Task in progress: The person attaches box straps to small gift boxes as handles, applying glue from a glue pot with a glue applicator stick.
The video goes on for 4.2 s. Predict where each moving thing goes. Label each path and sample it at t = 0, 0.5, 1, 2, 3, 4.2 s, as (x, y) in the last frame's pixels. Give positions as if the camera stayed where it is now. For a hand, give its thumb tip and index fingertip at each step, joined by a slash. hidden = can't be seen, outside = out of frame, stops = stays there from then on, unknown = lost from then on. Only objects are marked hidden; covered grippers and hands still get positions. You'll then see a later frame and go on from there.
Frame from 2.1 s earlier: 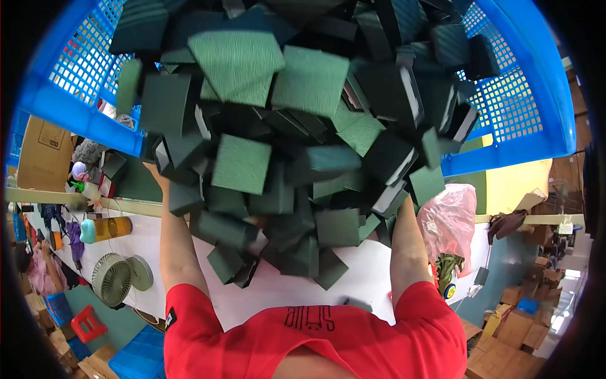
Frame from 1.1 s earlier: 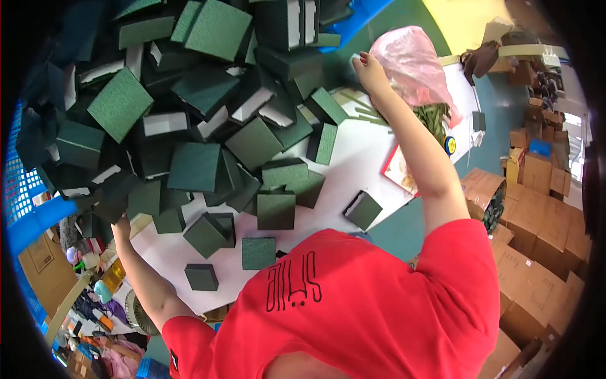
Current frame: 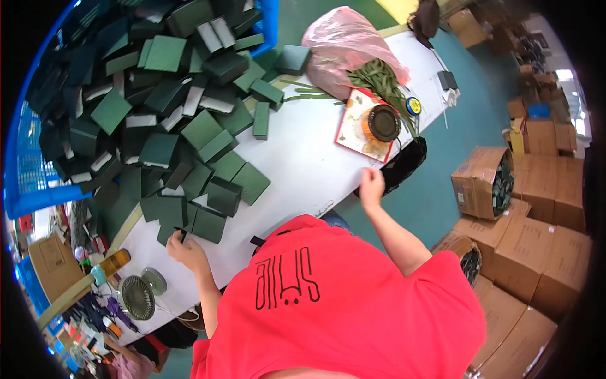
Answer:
orange and black glue pot: (382, 124) (382, 124) (370, 139) (339, 153) (320, 160) (329, 160)
red-edged white tray: (365, 126) (364, 126) (358, 139) (329, 152) (315, 158) (317, 162)
left hand: (190, 237)/(182, 228) (327, 137)/(324, 128) (321, 153)/(322, 142) (294, 170)/(289, 164) (278, 176)/(274, 173) (298, 77)/(298, 61)
right hand: (364, 171)/(364, 171) (384, 157)/(386, 153) (374, 172)/(377, 166) (383, 172)/(387, 165) (358, 192)/(360, 183) (355, 82)/(352, 77)

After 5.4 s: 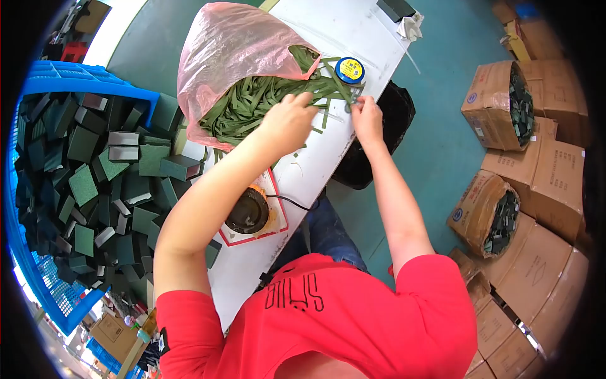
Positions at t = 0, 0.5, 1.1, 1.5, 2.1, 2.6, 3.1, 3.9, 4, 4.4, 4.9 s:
pink plastic bag of green straps: (244, 76) (245, 72) (240, 77) (238, 89) stops
translucent glue stick: hidden hidden hidden hidden hidden (261, 199) (202, 189) (207, 191) (207, 191) (207, 192) (210, 188)
dark green gift box: (180, 168) (180, 168) (180, 168) (180, 168) (180, 168) (180, 168) (180, 168) (180, 168) (180, 168) (187, 162) (194, 158)
small metal tool: (354, 99) (344, 98) (335, 78) stops
left hand: (306, 127)/(314, 111) (294, 112)/(319, 97) (260, 126)/(281, 112) (262, 175)/(257, 171) (301, 285)/(301, 275) (231, 230)/(235, 217) (220, 200)/(219, 198) (180, 204)/(164, 199) (177, 207)/(160, 197) (177, 177)/(180, 156) (194, 180)/(183, 163)
right hand: (353, 105)/(360, 100) (353, 91)/(355, 98) (367, 95)/(369, 93) (361, 247)/(361, 247) (302, 148)/(305, 143) (278, 232)/(268, 222) (196, 200)/(194, 183) (190, 185)/(196, 177) (191, 186)/(195, 178) (192, 188)/(197, 180) (198, 184)/(206, 183)

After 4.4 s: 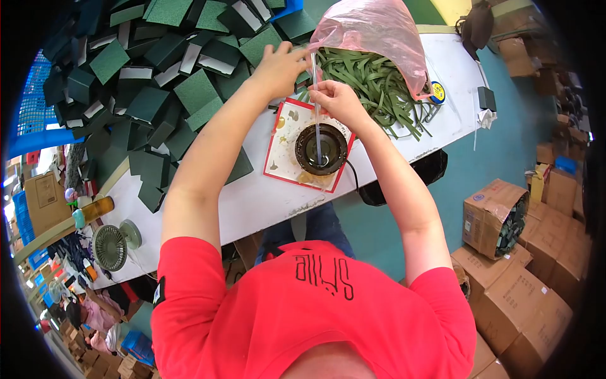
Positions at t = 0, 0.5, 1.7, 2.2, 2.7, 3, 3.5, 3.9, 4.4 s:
red plastic stool: (396, 296) (396, 296) (396, 296) (396, 296) (365, 318) (359, 315) (357, 306) (345, 283) (332, 245)
left hand: (287, 77)/(306, 64) (296, 92)/(298, 72) (279, 251)/(280, 246) (266, 267)/(269, 265) (294, 275)/(289, 275) (303, 275)/(295, 274) (304, 255)/(303, 251) (261, 245)/(272, 235) (249, 248)/(256, 235)
right hand: (311, 94)/(311, 93) (311, 97)/(312, 102) (314, 281)/(312, 282) (298, 298)/(297, 296) (347, 317)/(346, 317) (344, 323)/(345, 323) (338, 313)/(341, 311) (327, 283)/(331, 281) (310, 251)/(314, 249)

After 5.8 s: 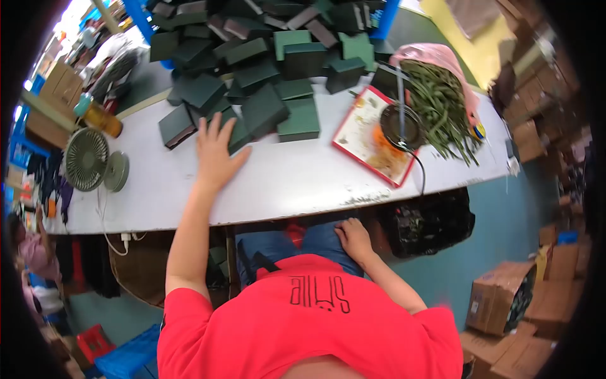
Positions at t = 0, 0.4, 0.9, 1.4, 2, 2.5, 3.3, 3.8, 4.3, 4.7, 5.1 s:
dark green gift box: (177, 126) (177, 126) (177, 126) (177, 126) (177, 126) (177, 126) (182, 124) (198, 164) (242, 192) (311, 183) (271, 184)
dark green gift box: (233, 133) (242, 146) (240, 144) (240, 144) (240, 144) (240, 144) (240, 144) (240, 144) (240, 144) (292, 140) (239, 120)
olive green strap: hidden hidden hidden hidden hidden hidden (459, 126) (479, 134) (422, 200) (418, 161) (417, 160)
left hand: (238, 146)/(229, 120) (246, 159)/(237, 133) (248, 185)/(262, 172) (196, 192)/(201, 194) (244, 256)/(244, 252) (239, 244)/(239, 245) (180, 142)/(172, 118) (208, 180)/(189, 146) (243, 215)/(231, 162) (305, 207)/(309, 155) (270, 207)/(269, 156)
right hand: (337, 232)/(340, 228) (332, 241)/(332, 239) (330, 152)/(281, 146) (398, 201)/(393, 193) (438, 137)/(435, 127) (443, 136)/(441, 126) (454, 126)/(454, 123) (474, 134)/(472, 133) (435, 176)/(430, 174) (419, 160)/(413, 165) (415, 160)/(412, 164)

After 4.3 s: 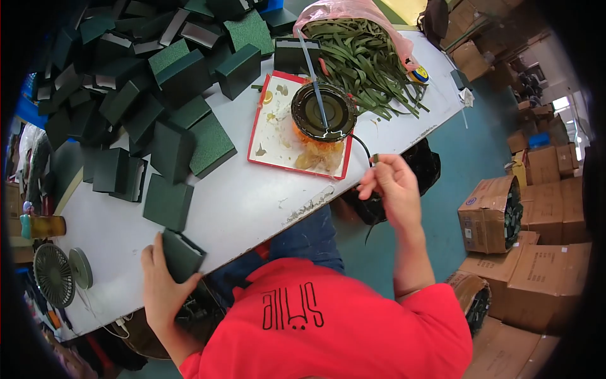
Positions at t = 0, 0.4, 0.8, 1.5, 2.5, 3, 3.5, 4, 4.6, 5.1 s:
dark green gift box: (182, 256) (241, 220) (203, 237) (205, 205) (223, 214) (227, 215) (232, 224) (235, 232) (227, 225) (238, 226)
dark green gift box: (168, 202) (206, 176) (145, 181) stops
olive green strap: (372, 194) (354, 148) (353, 147) (352, 146) (341, 146) (339, 161) (263, 234) (262, 248) (265, 228) (291, 222)
left hand: (194, 277)/(157, 233) (246, 245)/(224, 194) (213, 259)/(186, 213) (215, 230)/(189, 183) (230, 235)/(208, 188) (237, 239)/(217, 189) (239, 251)/(224, 192) (241, 256)/(230, 199) (234, 247)/(218, 196) (242, 250)/(226, 196)
right hand: (381, 162)/(374, 159) (355, 148)/(350, 154) (351, 148)/(349, 151) (353, 147)/(349, 151) (341, 140)/(343, 149) (339, 162)/(341, 169) (264, 237)/(270, 238) (258, 247)/(271, 250) (278, 223)/(271, 215) (314, 203)/(297, 198)

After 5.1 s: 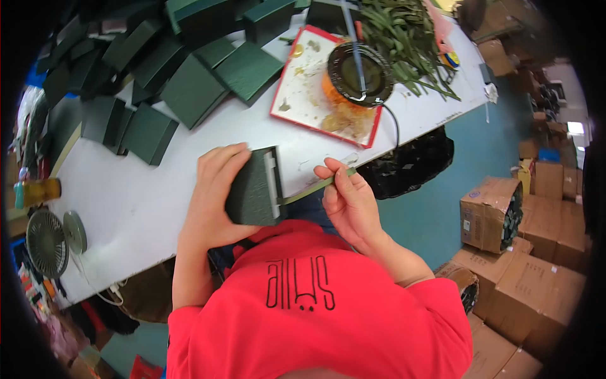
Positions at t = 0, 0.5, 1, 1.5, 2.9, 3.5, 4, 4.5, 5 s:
dark green gift box: (256, 188) (230, 188) (274, 189) (277, 191) (274, 207) (223, 172) (210, 172) (185, 174) (217, 164)
olive green strap: (314, 188) (308, 181) (345, 174) (340, 168) (314, 226) (286, 142) (199, 132) (145, 170) hidden
left hand: (257, 215)/(248, 152) (241, 215)/(219, 157) (271, 217)/(272, 156) (273, 219)/(275, 160) (270, 231)/(282, 171) (231, 198)/(218, 143) (190, 174)/(179, 161) (176, 193)/(164, 208) (229, 195)/(225, 175)
right hand: (342, 170)/(323, 161) (384, 144)/(372, 137) (378, 117)/(372, 121) (374, 106)/(370, 117) (298, 187)/(313, 196) (380, 137)/(374, 133) (428, 69)/(432, 65) (422, 94)/(424, 89) (391, 43)/(387, 25)

